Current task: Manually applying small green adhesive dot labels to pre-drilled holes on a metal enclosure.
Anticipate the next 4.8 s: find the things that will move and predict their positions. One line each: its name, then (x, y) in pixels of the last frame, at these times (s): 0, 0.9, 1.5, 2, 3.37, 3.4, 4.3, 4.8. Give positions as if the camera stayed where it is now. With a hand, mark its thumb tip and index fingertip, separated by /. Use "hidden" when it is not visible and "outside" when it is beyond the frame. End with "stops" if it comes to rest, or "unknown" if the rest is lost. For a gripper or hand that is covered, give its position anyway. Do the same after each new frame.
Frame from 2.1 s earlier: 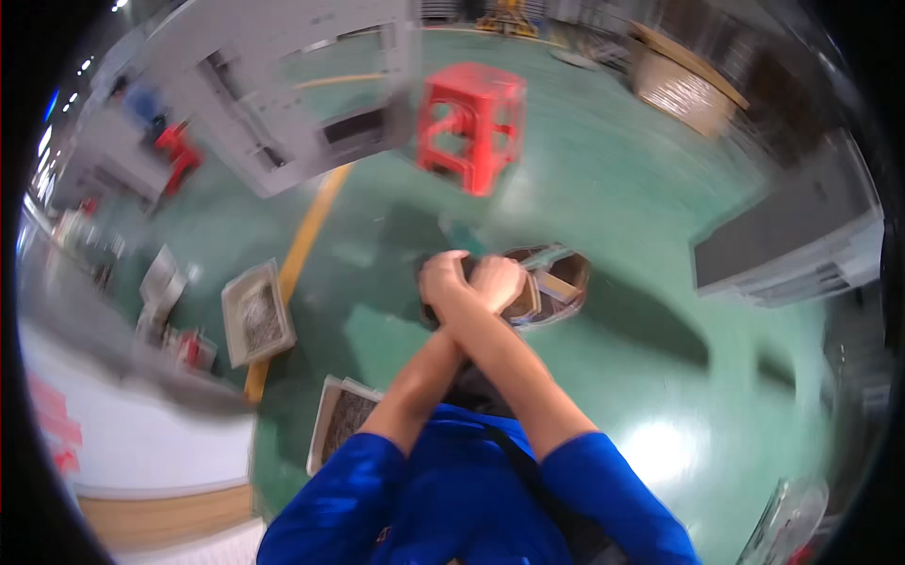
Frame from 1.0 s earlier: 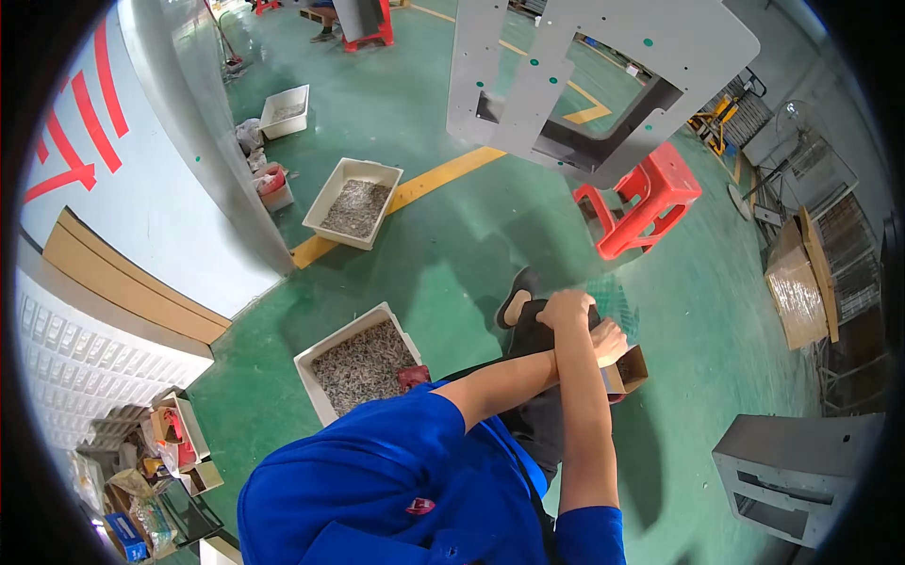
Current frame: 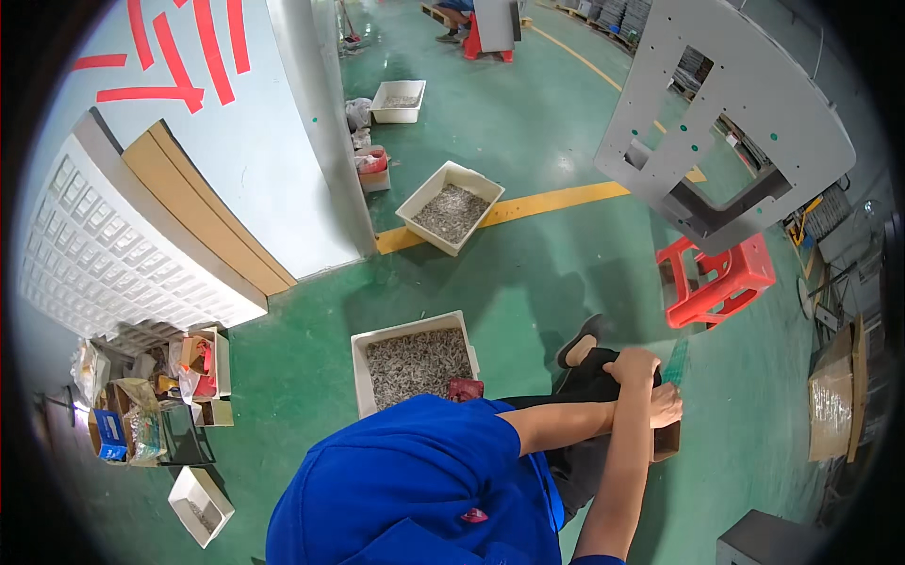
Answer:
clear sheets of green dot stickers: (676, 363) (674, 376) (677, 378) (677, 383) (668, 267) (666, 269) (663, 355) (673, 382)
left hand: (666, 412)/(660, 411) (666, 415)/(660, 413) (665, 418)/(659, 415) (672, 425)/(666, 422) (638, 285)/(639, 311) (643, 287)/(642, 313) (632, 347)/(625, 340) (642, 343)/(641, 339)
right hand: (606, 369)/(627, 360) (605, 369)/(629, 362) (606, 369)/(629, 363) (607, 369)/(628, 364) (671, 326)/(679, 311) (674, 326)/(678, 315) (697, 361)/(696, 358) (693, 380)/(692, 380)

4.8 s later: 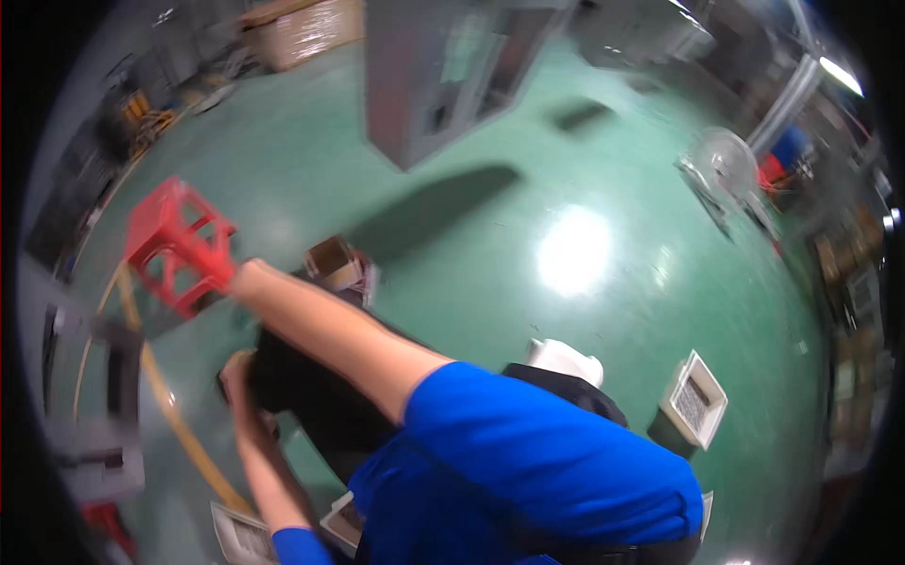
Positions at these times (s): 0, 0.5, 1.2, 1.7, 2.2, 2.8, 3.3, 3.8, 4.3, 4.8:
clear sheets of green dot stickers: (264, 311) (284, 289) (246, 287) (244, 344) (247, 365) (251, 369) (253, 372) (255, 376) (259, 371) (251, 402)
left hand: (248, 354)/(247, 353) (279, 336)/(280, 335) (266, 332)/(267, 332) (264, 336)/(264, 336) (264, 348)/(263, 348) (264, 351)/(268, 352) (266, 352)/(265, 352) (265, 358)/(266, 357) (254, 353)/(254, 352) (253, 384)/(257, 393)
right hand: (249, 298)/(251, 296) (287, 266)/(296, 259) (243, 241)/(254, 234) (241, 314)/(249, 308) (261, 320)/(264, 317) (262, 320)/(265, 318) (264, 325)/(266, 323) (264, 326)/(265, 326) (261, 331)/(265, 323) (251, 353)/(256, 350)

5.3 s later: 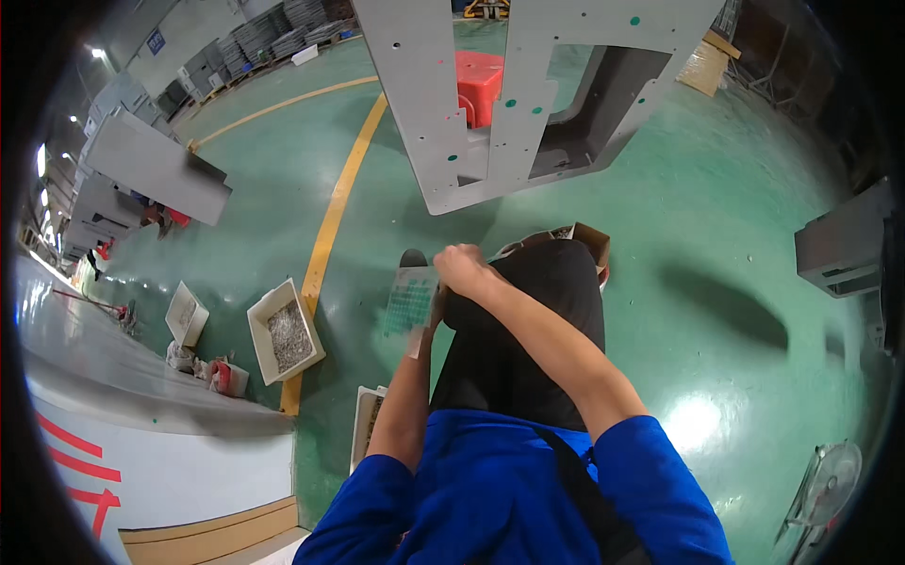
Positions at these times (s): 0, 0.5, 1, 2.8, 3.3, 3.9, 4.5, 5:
clear sheets of green dot stickers: (410, 302) (387, 310) (396, 349) (413, 410) (396, 409) (405, 413) (408, 396) (401, 397)
gray metal enclosure with cutouts: (530, 78) (530, 78) (530, 78) (701, 125) (596, 108) (592, 111) (709, 138) (747, 293)
left hand: (446, 281)/(441, 286) (446, 332)/(462, 340) (363, 319)/(388, 322) (647, 197)/(638, 173) (460, 146)/(499, 137) (474, 162)/(492, 128) (709, 266)/(694, 231) (612, 200)/(596, 170)
right hand: (446, 270)/(446, 270) (419, 273)/(414, 282) (424, 313)/(420, 324) (428, 368)/(417, 374) (423, 380)/(412, 382) (426, 378)/(419, 379) (447, 385)/(438, 374) (454, 379)/(445, 369)

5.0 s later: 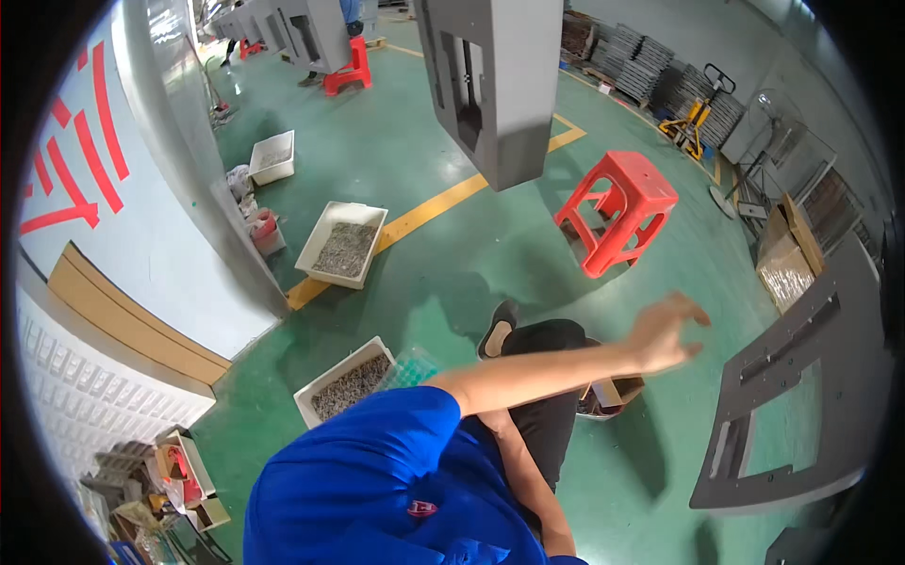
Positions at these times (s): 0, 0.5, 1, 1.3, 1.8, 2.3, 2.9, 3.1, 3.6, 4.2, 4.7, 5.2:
clear sheets of green dot stickers: (410, 373) (442, 409) (441, 406) (431, 402) (421, 401) (411, 404) (407, 399) (411, 397) (412, 400) (441, 386) (594, 347) (646, 327)
gray metal enclosure with cutouts: (492, 78) (509, 82) (524, 105) (531, 116) (527, 126) (438, 113) (512, 121) (521, 126) (534, 144) (548, 134) (656, 136) (684, 165)
left hand: (696, 351)/(702, 323) (527, 199)/(487, 168) (548, 186)/(520, 159) (560, 160)/(535, 136) (536, 155)/(521, 139) (390, 122)/(350, 96) (439, 119)/(423, 90) (448, 117)/(438, 93) (451, 128)/(445, 104) (502, 187)/(457, 120) (620, 268)/(619, 215) (596, 227)/(595, 189)
right hand: (464, 394)/(462, 381) (461, 388)/(453, 386) (461, 388)/(454, 384) (459, 387)/(451, 387) (458, 388)/(451, 386) (459, 390)/(451, 384) (453, 389)/(444, 384) (452, 388)/(442, 385) (455, 391)/(445, 386) (486, 378)/(479, 366) (633, 313)/(628, 307) (694, 312)/(706, 288)

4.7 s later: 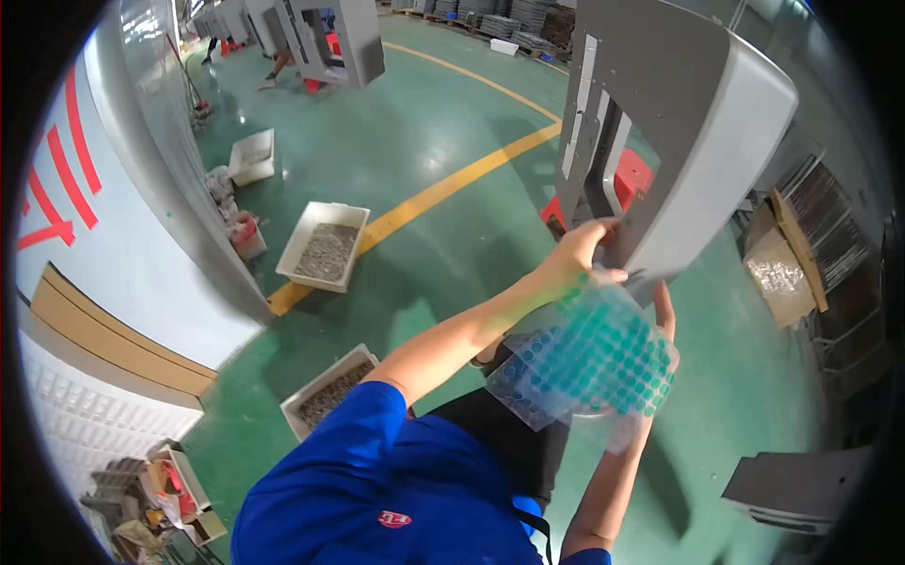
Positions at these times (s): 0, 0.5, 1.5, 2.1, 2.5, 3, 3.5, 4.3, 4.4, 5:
clear sheets of green dot stickers: (591, 359) (644, 336) (601, 342) (592, 353) (610, 318) (595, 374) (584, 381) (601, 330) (605, 336) (610, 417)
gray metal enclosure with cutouts: (665, 141) (691, 171) (647, 207) (647, 207) (647, 207) (647, 207) (647, 207) (757, 351) (756, 351) (775, 342)
small green dot sticker: hidden hidden hidden hidden hidden (622, 358) (616, 376) (779, 398) (781, 399) (827, 458)
left hand: (618, 276)/(618, 220) (594, 233)/(593, 193) (610, 309)/(607, 314) (584, 299)/(638, 289) (612, 322)/(617, 309) (605, 360)/(611, 350) (600, 374)/(609, 364) (660, 308)/(689, 275) (666, 311)/(695, 278) (633, 407)/(675, 372)
right hand: (632, 325)/(627, 318) (694, 322)/(705, 296) (633, 346)/(623, 346) (630, 370)/(655, 336) (576, 379)/(604, 344) (619, 369)/(639, 351) (617, 379)/(636, 373) (779, 399)/(781, 401) (784, 401)/(785, 403) (825, 460)/(826, 459)

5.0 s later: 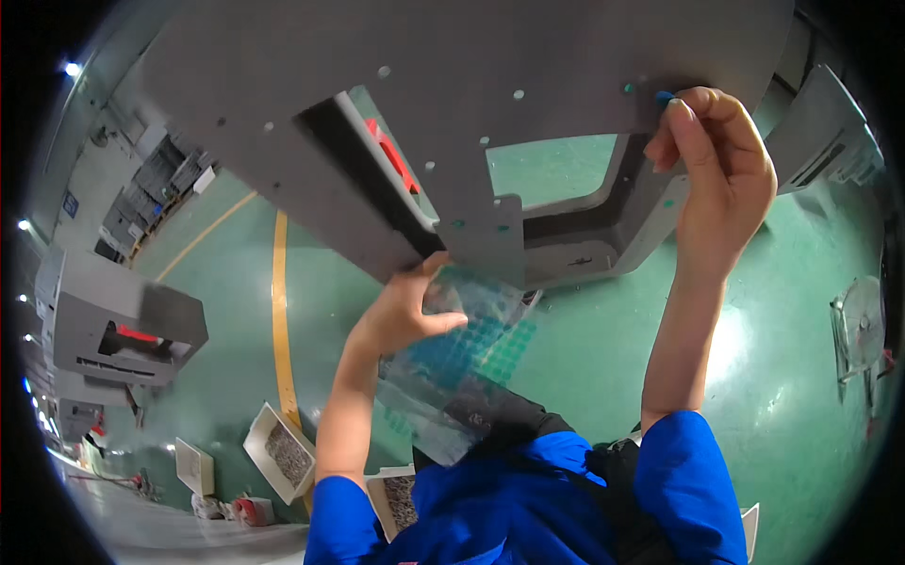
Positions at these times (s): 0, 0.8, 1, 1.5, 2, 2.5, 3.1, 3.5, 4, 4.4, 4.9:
clear sheets of green dot stickers: (460, 353) (441, 457) (441, 456) (459, 446) (465, 441) (481, 425) (503, 462) (488, 463) (523, 441) (473, 440) (398, 411)
gray metal enclosure with cutouts: (474, 120) (329, 190) (332, 175) (383, 145) (407, 130) (461, 111) (602, 154) hidden (627, 257) (693, 137) (654, 259)
small green dot sticker: (665, 97) (591, 125) (606, 118) (666, 110) (683, 101) (702, 100) (801, 171) (801, 171) hidden hidden hidden
left hand: (465, 322)/(458, 256) (428, 452)/(385, 391) (425, 449)/(387, 391) (443, 440)/(413, 370) (455, 432)/(422, 355) (472, 412)/(450, 330) (498, 428)/(488, 352) (499, 426)/(491, 338) (568, 390)/(586, 311) (457, 395)/(456, 372) (353, 394)/(350, 378)
right hand: (671, 101)/(673, 97) (610, 121)/(595, 115) (626, 118)/(609, 112) (679, 115)/(667, 105) (688, 105)/(682, 96) (708, 106)/(702, 99) (803, 246)/(825, 207) (775, 226)/(843, 171) (735, 229)/(738, 184) (743, 182)/(732, 161) (424, 403)/(421, 378)

